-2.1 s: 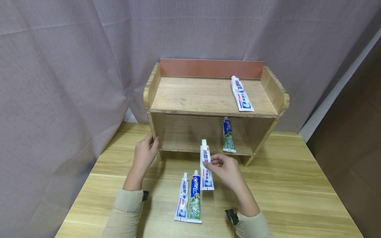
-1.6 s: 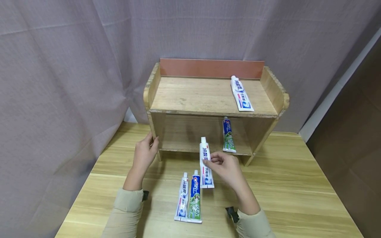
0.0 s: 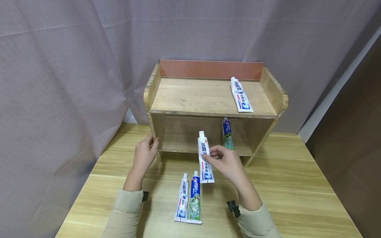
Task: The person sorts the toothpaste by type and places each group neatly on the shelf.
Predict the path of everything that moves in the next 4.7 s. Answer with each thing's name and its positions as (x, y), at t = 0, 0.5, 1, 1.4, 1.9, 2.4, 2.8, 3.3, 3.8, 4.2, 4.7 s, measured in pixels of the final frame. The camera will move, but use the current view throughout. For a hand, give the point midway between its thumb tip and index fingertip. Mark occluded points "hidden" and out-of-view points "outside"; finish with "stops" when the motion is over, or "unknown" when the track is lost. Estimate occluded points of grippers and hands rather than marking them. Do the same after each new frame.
white toothpaste tube: (205, 158) (205, 155) (206, 151) (207, 146) (207, 144) (207, 143) (207, 141) (207, 137) (208, 131) (208, 129) (209, 124)
right hand: (211, 155) (211, 152) (213, 148) (214, 144) (214, 142) (214, 141) (214, 139) (214, 135) (215, 130) (216, 127) (216, 122)

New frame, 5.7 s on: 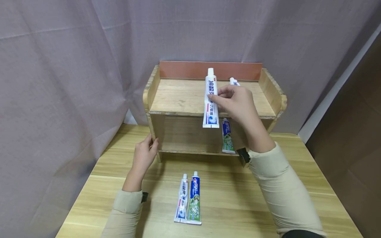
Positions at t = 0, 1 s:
white toothpaste tube: (211, 99) (209, 89)
right hand: (218, 96) (217, 85)

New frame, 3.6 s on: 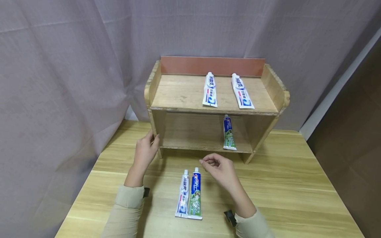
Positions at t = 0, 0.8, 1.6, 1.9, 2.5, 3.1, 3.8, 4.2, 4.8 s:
right hand: (208, 161) (207, 179) (204, 186) (203, 187) (202, 189) (203, 190) stops

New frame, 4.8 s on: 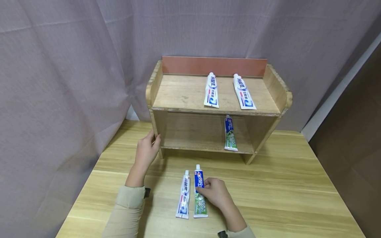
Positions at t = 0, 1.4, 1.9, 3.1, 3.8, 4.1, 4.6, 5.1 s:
blue and green toothpaste tube: (200, 192) (200, 186) (201, 180) (202, 171) (202, 154) (203, 147) (204, 135) (204, 131)
right hand: (205, 188) (205, 182) (206, 178) (208, 168) (209, 153) (210, 145) (210, 133) (211, 127)

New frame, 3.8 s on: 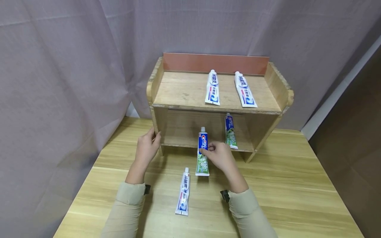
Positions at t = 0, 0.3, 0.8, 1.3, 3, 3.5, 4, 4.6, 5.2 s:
blue and green toothpaste tube: (202, 152) (203, 145) (204, 133) stops
right hand: (209, 151) (210, 143) (211, 131) (212, 125) (213, 130) (209, 138) (202, 148) (198, 159) (197, 161)

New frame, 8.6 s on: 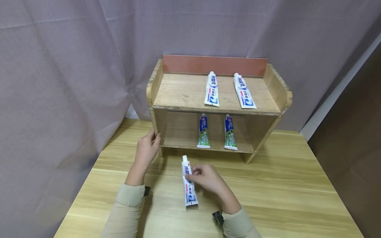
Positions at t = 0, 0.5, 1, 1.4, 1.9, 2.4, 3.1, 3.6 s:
white toothpaste tube: (189, 182) (189, 176) (191, 169) (190, 163) (189, 157) (189, 150) (189, 147) (189, 146)
right hand: (194, 175) (196, 171) (196, 164) (196, 159) (195, 153) (196, 146) (196, 143) (196, 142)

